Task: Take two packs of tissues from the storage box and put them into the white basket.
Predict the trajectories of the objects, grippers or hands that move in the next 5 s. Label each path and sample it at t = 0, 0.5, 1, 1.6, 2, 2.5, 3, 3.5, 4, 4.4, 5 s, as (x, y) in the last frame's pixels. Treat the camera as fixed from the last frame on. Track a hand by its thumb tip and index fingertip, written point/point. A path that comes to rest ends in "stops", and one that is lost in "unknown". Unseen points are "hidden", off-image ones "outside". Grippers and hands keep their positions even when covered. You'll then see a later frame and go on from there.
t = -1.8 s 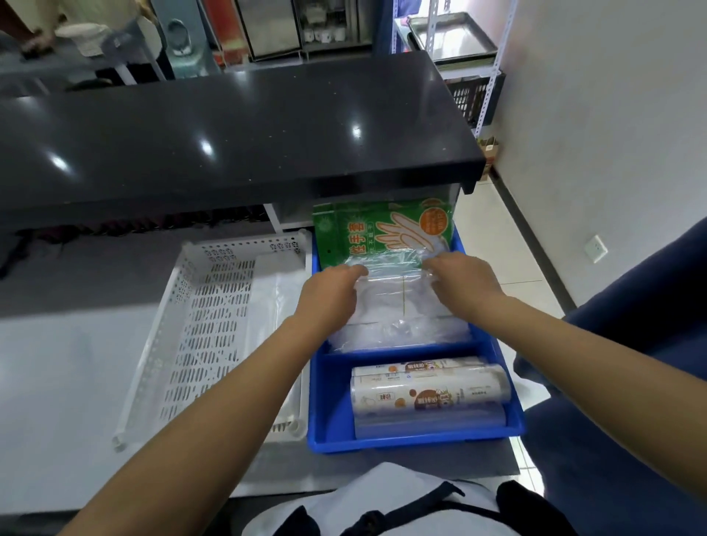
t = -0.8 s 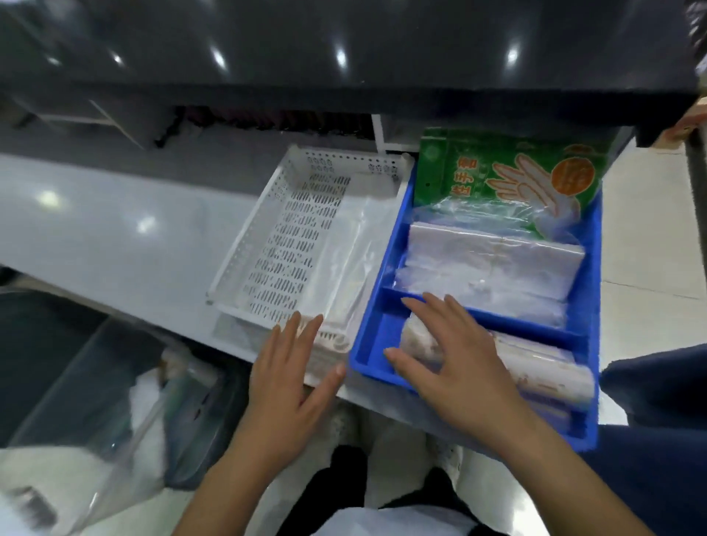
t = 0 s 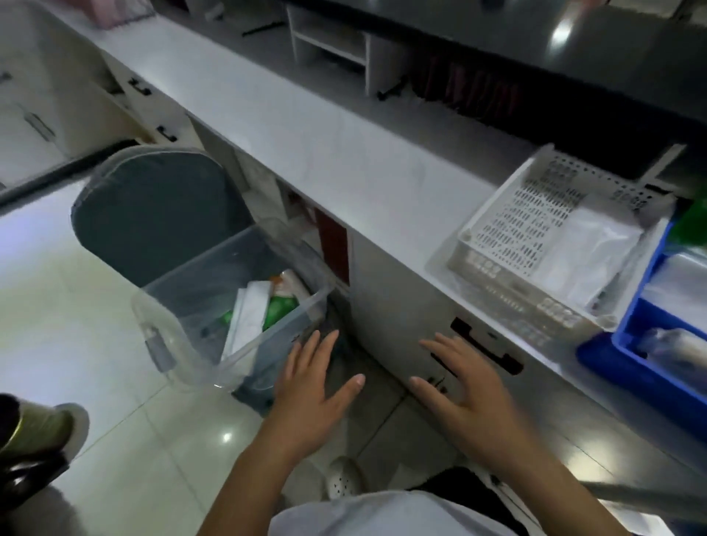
wide white banded pack: (253, 315) (253, 315) (253, 315) (247, 310) (249, 314) (239, 288) (253, 283) (272, 289) (266, 281) (245, 253) (248, 257)
narrow white banded pack: (235, 320) (235, 320) (235, 320) (235, 320) (235, 320) (235, 320) (235, 320) (243, 322) (231, 316) (187, 272) (162, 243)
left hand: (364, 370)/(338, 324) (248, 363)/(228, 334) (189, 309)/(171, 304) (249, 334)/(232, 328) (243, 332)/(240, 331) (228, 299)/(230, 299) (221, 314)/(221, 312) (249, 329)/(229, 328) (230, 319)/(229, 316) (177, 274)/(177, 266) (145, 246)/(155, 232)
right hand: (412, 378)/(417, 340) (272, 352)/(278, 317) (216, 282)/(220, 271) (267, 331)/(273, 326) (263, 318)/(270, 314) (241, 285)/(243, 288) (255, 283)/(255, 280) (273, 287)/(275, 284) (268, 280)/(270, 278) (246, 251)/(248, 247) (235, 246)/(245, 240)

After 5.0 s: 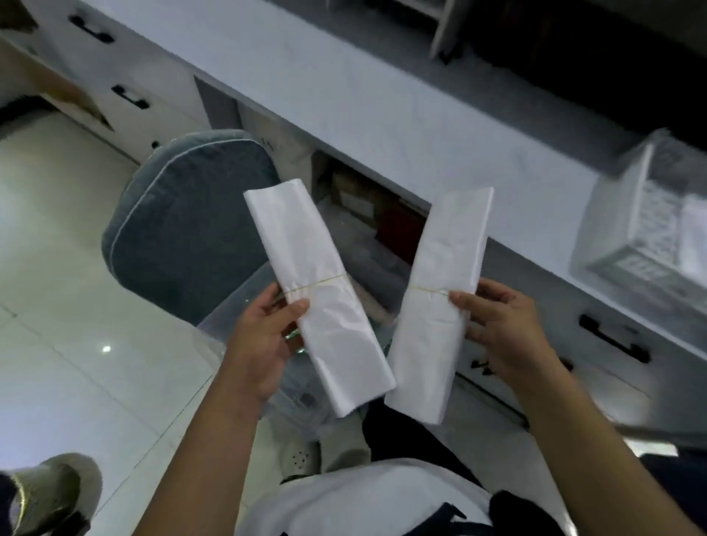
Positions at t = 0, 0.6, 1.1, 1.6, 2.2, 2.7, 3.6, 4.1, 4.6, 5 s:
wide white banded pack: (440, 298) outside outside outside outside outside (655, 213) (614, 216) stops
narrow white banded pack: (318, 292) (619, 362) outside outside (681, 202) (655, 204) (679, 193) hidden hidden hidden
left hand: (306, 302)/(304, 279) (622, 352)/(607, 321) outside outside outside (663, 231)/(674, 202) (638, 225)/(644, 206) (631, 227)/(636, 208) (637, 225)/(647, 206) outside/(694, 168)
right hand: (447, 293)/(445, 281) outside outside outside outside outside outside (679, 216)/(679, 205) (680, 215)/(680, 211) outside

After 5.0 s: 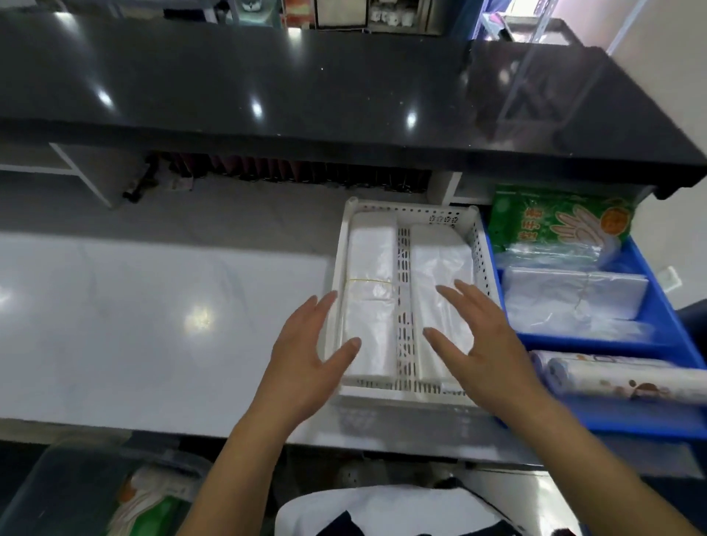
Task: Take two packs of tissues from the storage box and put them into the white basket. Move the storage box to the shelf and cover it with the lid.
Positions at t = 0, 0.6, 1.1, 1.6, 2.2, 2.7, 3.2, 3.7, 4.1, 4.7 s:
clear plastic storage box: (110, 492) (110, 492) (110, 492) (110, 492) (110, 492) outside outside outside outside outside
left hand: (357, 335)/(332, 284) (424, 419)/(376, 359) outside outside outside outside outside outside outside outside
right hand: (422, 324)/(435, 282) (487, 411)/(465, 344) outside outside outside/(140, 485) (123, 485)/(151, 463) (117, 492)/(158, 451) (80, 502)/(103, 513) (73, 470)/(89, 498) (170, 519)/outside

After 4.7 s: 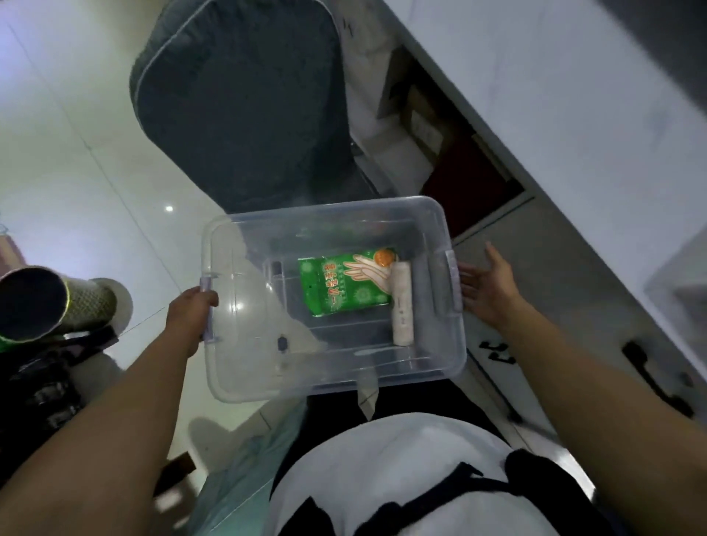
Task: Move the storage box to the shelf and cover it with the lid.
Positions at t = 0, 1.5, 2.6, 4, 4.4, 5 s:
clear plastic storage box: (334, 298) outside outside hidden hidden outside
left hand: (217, 302)/(220, 296) (552, 480)/(535, 471) outside unknown
right hand: (480, 248)/(445, 271) outside outside unknown

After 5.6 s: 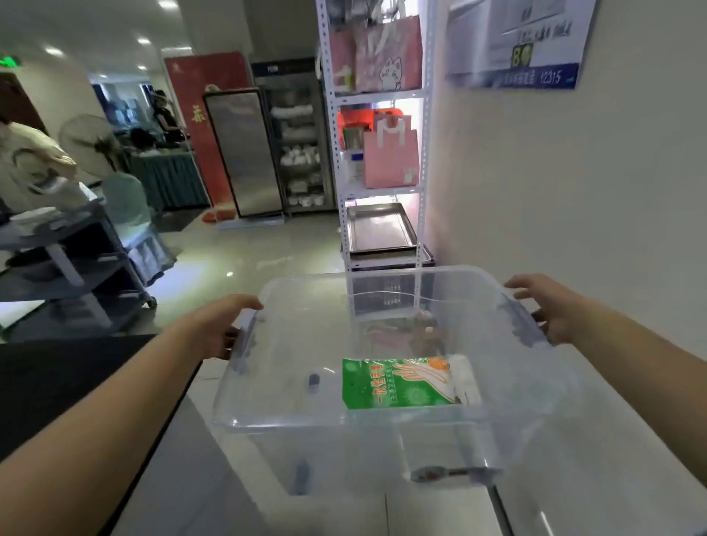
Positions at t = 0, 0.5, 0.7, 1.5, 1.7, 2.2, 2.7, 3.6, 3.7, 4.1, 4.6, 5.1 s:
clear plastic storage box: (389, 370) (389, 295) (374, 292) (260, 259) (259, 240) (273, 214) (282, 203) (292, 216) (293, 219) (298, 238) (312, 266) (315, 269)
left hand: (261, 313)/(255, 328) (305, 256)/(300, 269) (301, 263)/(298, 274) (205, 243)/(205, 251) (209, 226)/(210, 231) (236, 195)/(237, 201) (260, 186)/(260, 187) (301, 193)/(300, 194) (303, 197)/(302, 198) (314, 216)/(315, 222) (325, 245)/(327, 247) (333, 247)/(334, 247)
right hand: (501, 290)/(505, 305) (460, 248)/(460, 259) (430, 245)/(429, 254) (290, 215)/(292, 223) (285, 199)/(288, 208) (302, 191)/(300, 191) (306, 190)/(304, 190) (293, 214)/(292, 213) (292, 217)/(291, 215) (290, 234)/(290, 237) (305, 267)/(304, 267) (335, 261)/(336, 263)

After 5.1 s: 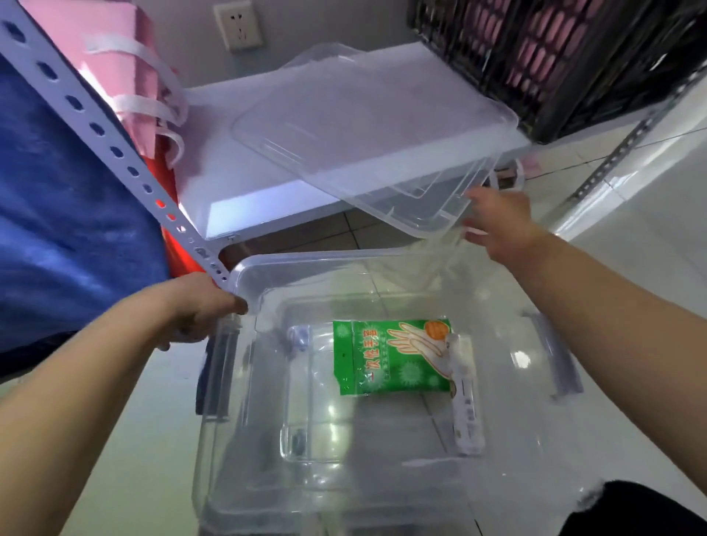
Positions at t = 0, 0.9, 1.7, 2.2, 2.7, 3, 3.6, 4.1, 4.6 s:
clear plastic lid: (376, 138) (467, 116) (531, 74) (430, 340) (396, 370) (392, 369) (385, 369) (382, 370) (390, 363)
left hand: (245, 303)/(227, 312) (369, 200)/(384, 159) (557, 186)/(535, 138) (249, 242)/(257, 221) (231, 379)/(227, 360) (230, 375)/(232, 360) (233, 377)/(224, 365) (235, 373)/(226, 360) (239, 373)/(234, 360)
right hand: (461, 195)/(460, 199) (698, 140)/(612, 122) outside/(681, 269) (626, 387)/(603, 365) (543, 378)/(551, 361) (559, 370)/(552, 352) (557, 365)/(549, 354) (552, 358)/(556, 339) (580, 369)/(562, 334)

